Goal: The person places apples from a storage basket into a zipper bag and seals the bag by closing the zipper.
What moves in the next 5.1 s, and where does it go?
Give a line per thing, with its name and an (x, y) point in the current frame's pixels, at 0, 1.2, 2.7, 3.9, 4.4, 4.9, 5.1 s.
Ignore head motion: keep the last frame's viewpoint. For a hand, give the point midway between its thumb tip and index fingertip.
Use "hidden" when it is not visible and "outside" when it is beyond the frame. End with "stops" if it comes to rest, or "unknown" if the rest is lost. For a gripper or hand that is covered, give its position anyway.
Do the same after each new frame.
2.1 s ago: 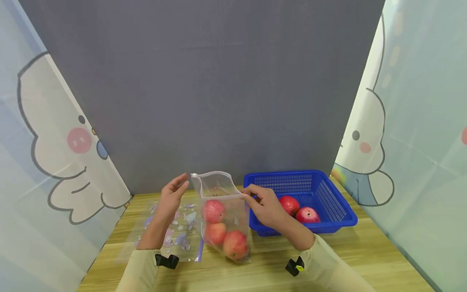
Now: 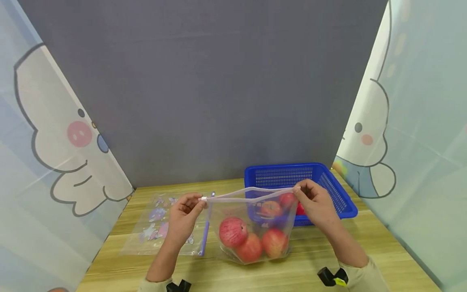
left hand: (201, 204) (209, 205) (209, 208) (205, 210) stops
right hand: (296, 192) (211, 203) (236, 206) (268, 206) (281, 205) (292, 204) (295, 203)

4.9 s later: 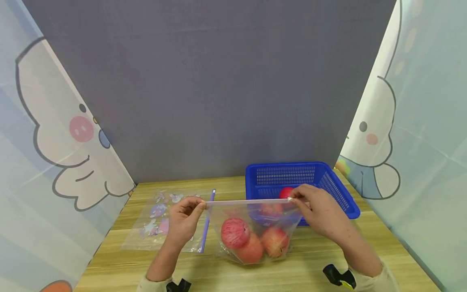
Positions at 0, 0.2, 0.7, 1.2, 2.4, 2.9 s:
pink-zipper clear bag of apples: (252, 230) (252, 229) (252, 229) (253, 229) (212, 204) (205, 175)
left hand: (201, 208) (201, 207) (200, 207) (199, 207) (152, 172) (149, 151)
right hand: (292, 204) (295, 203) (304, 201) (306, 202) (258, 170) (239, 145)

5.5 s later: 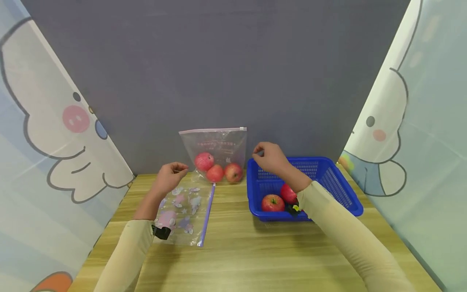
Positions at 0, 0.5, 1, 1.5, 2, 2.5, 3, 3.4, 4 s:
purple-zipper cartoon-print bag: (180, 214) (180, 214) (180, 214) (169, 218) (166, 219) (168, 222) (177, 221) (180, 223) (190, 225)
left hand: (184, 171) (196, 200) (200, 214) (204, 221) (194, 223) (196, 226) (206, 221) (210, 219) (217, 215)
right hand: (254, 155) (272, 182) (278, 201) (275, 203) (275, 204) (275, 204) (275, 204) (274, 204) (266, 203)

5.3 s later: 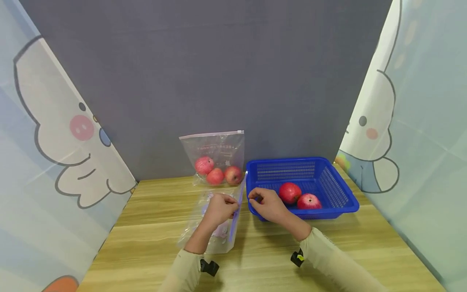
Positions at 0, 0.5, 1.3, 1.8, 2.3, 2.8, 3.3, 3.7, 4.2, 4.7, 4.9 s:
purple-zipper cartoon-print bag: (214, 219) (218, 220) (227, 221) (226, 221) (225, 222) (224, 221) (224, 216) (225, 211) stops
left hand: (237, 209) (242, 207) (244, 197) (245, 204) (239, 204) (235, 199) (230, 193) (228, 189) (226, 185) (218, 183) (214, 184)
right hand: (249, 203) (247, 203) (250, 204) (250, 205) (251, 205) (252, 203) (253, 203) (253, 201) (255, 201) (259, 201) (262, 201)

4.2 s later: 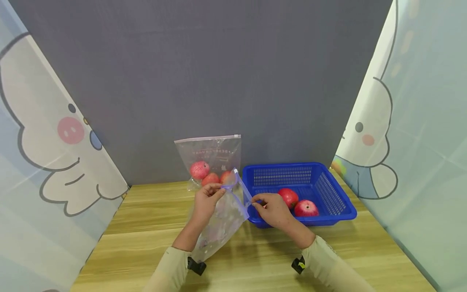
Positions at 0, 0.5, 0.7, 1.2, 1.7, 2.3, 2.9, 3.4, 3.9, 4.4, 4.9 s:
deep red apple: (287, 199) (287, 199) (287, 199) (287, 199) (287, 199) (287, 199) (287, 199) (288, 198) (279, 189) (264, 181) (249, 189)
left hand: (222, 191) (214, 189) (210, 190) (219, 193) (220, 194) (221, 195) (220, 195) (220, 196) (222, 196) stops
right hand: (252, 207) (256, 208) (259, 207) (255, 208) (261, 192) (272, 190) (281, 200) (282, 199) (273, 193) (259, 185) (245, 190)

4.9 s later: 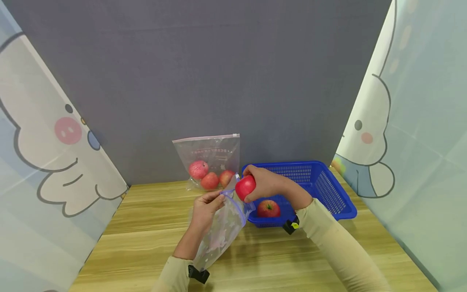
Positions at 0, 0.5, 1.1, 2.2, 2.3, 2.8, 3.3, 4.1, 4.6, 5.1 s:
purple-zipper cartoon-print bag: (223, 222) (221, 223) (221, 223) (222, 223) (221, 223) (223, 223) (215, 214) (218, 212) stops
deep red apple: (246, 188) (245, 197) (242, 202) (240, 204) (240, 204) (216, 225) (200, 232) (207, 228) stops
left hand: (222, 197) (224, 197) (224, 197) (222, 195) (221, 195) (220, 194) (202, 183) (200, 180) (205, 182) (204, 184)
right hand: (243, 190) (243, 200) (240, 203) (251, 195) (253, 196) (256, 198) (270, 196) (289, 196) (297, 199) (305, 210)

